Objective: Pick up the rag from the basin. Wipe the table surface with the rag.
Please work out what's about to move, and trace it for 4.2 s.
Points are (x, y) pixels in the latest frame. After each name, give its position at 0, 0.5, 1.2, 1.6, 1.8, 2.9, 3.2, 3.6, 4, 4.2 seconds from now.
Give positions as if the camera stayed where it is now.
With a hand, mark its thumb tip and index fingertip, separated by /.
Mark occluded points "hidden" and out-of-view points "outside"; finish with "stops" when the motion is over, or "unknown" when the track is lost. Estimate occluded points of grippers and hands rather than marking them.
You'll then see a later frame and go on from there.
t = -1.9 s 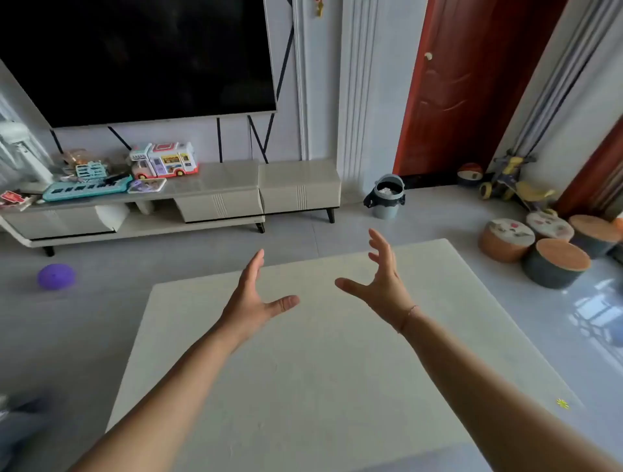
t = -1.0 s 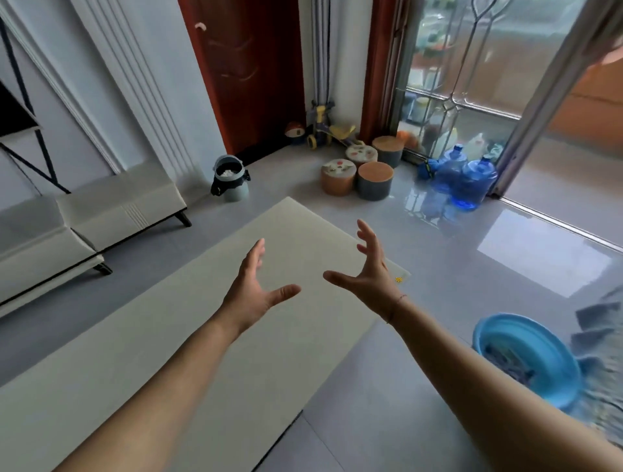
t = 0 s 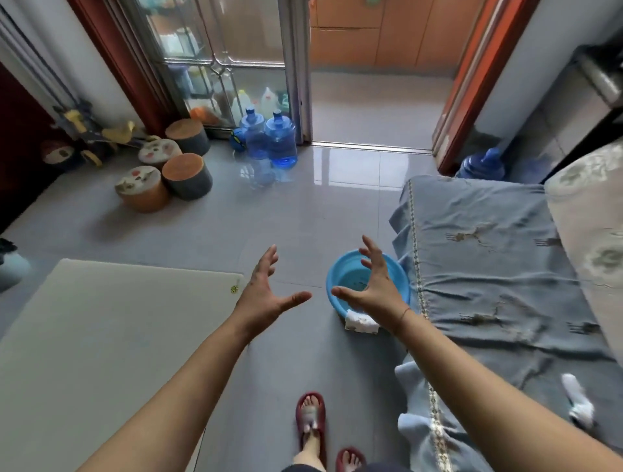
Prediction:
white patterned rag: (361, 322) (361, 322) (361, 312) (360, 326) (363, 330) (291, 214) (230, 258) (72, 439) outside outside
left hand: (311, 293)/(275, 244) (354, 288)/(337, 266) (356, 299)/(340, 301) (356, 312)/(353, 319) (357, 312)/(358, 314) (273, 202)/(271, 193) (203, 262)/(198, 250) outside outside unknown
right hand: (331, 291)/(362, 237) (367, 291)/(394, 267) (372, 305)/(388, 310) (370, 316)/(370, 322) (372, 320)/(371, 321) (307, 207)/(302, 197) (247, 249)/(235, 242) (66, 444)/(49, 444) outside unknown

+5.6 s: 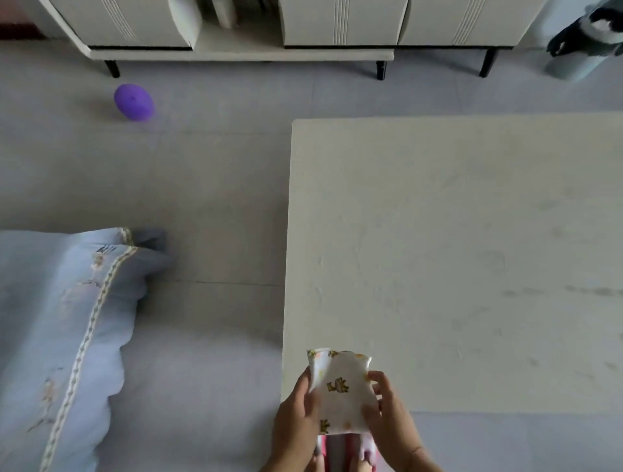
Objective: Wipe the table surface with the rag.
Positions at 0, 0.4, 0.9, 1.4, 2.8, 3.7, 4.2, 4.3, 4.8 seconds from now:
white patterned rag: (341, 391) (327, 377) (386, 352) (356, 326) (344, 270) (343, 234) (341, 208) (349, 202) (352, 192)
left hand: (316, 384)/(316, 360) (293, 369)/(281, 351) (304, 355)/(284, 334) (299, 367)/(279, 345) (305, 368)/(287, 344) (312, 277)/(295, 257) stops
right hand: (370, 410)/(361, 378) (337, 379)/(347, 352) (362, 354)/(377, 329) (335, 338)/(342, 307) (330, 284)/(333, 256) (331, 248)/(331, 226) (326, 222)/(327, 201) (332, 207)/(341, 188) (334, 197)/(344, 179)

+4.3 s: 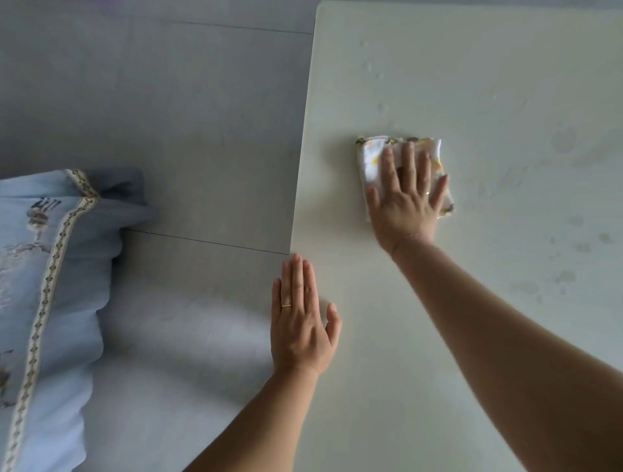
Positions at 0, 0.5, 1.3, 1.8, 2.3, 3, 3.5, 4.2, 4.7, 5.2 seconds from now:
white patterned rag: (402, 177) (410, 159) (377, 145) (352, 109) (334, 79) (450, 30) (458, 60) (411, 128) (445, 164) (470, 203)
left hand: (327, 302)/(302, 263) (327, 304)/(302, 263) (340, 163)/(318, 137) (338, 167)/(318, 138) (337, 169)/(317, 139) (335, 171)/(317, 138) (336, 170)/(316, 139) (336, 170)/(317, 134) (335, 172)/(318, 136) (335, 176)/(316, 135)
right hand: (372, 183)/(392, 148) (378, 165)/(400, 131) (350, 159)/(362, 123) (329, 124)/(332, 87) (309, 99)/(306, 63) (420, 32)/(440, 2) (436, 65)/(455, 31) (392, 142)/(399, 109) (427, 179)/(435, 145) (445, 218)/(457, 182)

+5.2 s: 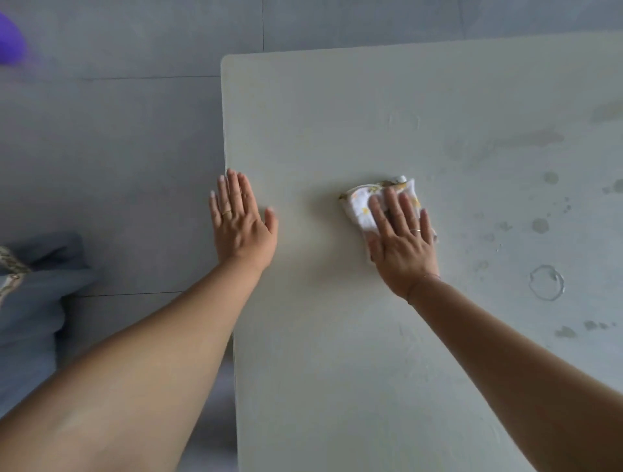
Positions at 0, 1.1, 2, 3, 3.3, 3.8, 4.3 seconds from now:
white patterned rag: (387, 216) (363, 275) (363, 354) (374, 416) (410, 417) (448, 442) (493, 455)
left hand: (264, 212)/(238, 177) (306, 294)/(287, 254) (327, 374)/(307, 336) (315, 376)/(308, 336) (321, 391)/(310, 348) (336, 441)/(313, 397) (346, 438)/(318, 393)
right hand: (370, 233)/(374, 199) (350, 295)/(341, 261) (342, 381)/(338, 338) (349, 443)/(347, 398) (385, 435)/(392, 392) (426, 462)/(433, 415) outside/(477, 425)

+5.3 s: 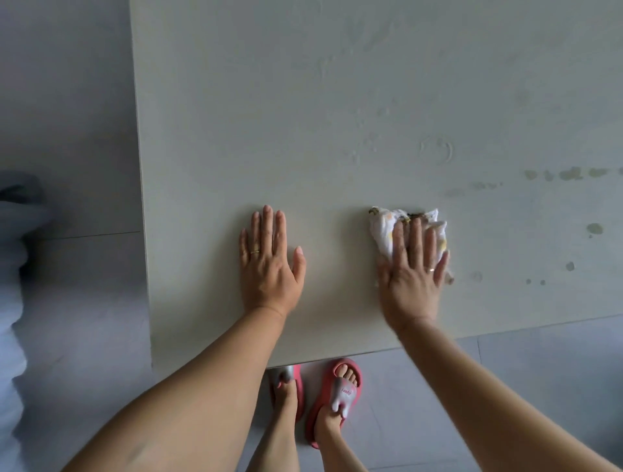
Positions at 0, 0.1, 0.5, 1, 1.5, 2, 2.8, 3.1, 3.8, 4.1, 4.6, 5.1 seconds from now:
white patterned rag: (410, 244) (361, 256) (383, 226) (375, 202) (334, 221) (346, 190) (374, 113) (361, 104) (356, 75) (356, 52) (360, 32) (348, 12)
left hand: (294, 248)/(277, 216) (294, 250)/(276, 217) (293, 252)/(275, 219) (294, 252)/(275, 219) (278, 209)/(268, 182) (294, 157)/(279, 134) (292, 159)/(278, 133) (292, 159)/(279, 134) (283, 84)/(265, 63) (283, 89)/(265, 63) stops
right hand: (384, 256)/(401, 222) (336, 278)/(346, 239) (357, 242)/(371, 207) (345, 221)/(361, 186) (306, 245)/(299, 209) (316, 204)/(316, 171) (349, 125)/(357, 85) (345, 123)/(338, 88) (329, 82)/(337, 45) (337, 67)/(335, 32) (341, 41)/(343, 8) (332, 25)/outside

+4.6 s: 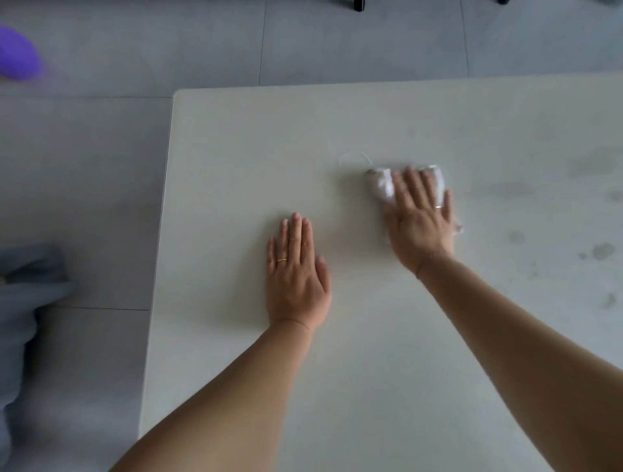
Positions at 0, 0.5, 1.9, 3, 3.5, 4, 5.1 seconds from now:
white patterned rag: (413, 200) (401, 175) (346, 135) (413, 101) (426, 132) (417, 187) (456, 260)
left hand: (316, 258)/(301, 224) (317, 258)/(302, 225) (317, 208)/(293, 176) (314, 208)/(292, 177) (314, 207)/(291, 177) (315, 209)/(293, 177) (409, 332)/(384, 293)
right hand: (390, 205)/(396, 171) (381, 185)/(383, 150) (330, 151)/(327, 117) (394, 114)/(399, 77) (409, 147)/(413, 111) (400, 205)/(403, 169) (440, 284)/(441, 245)

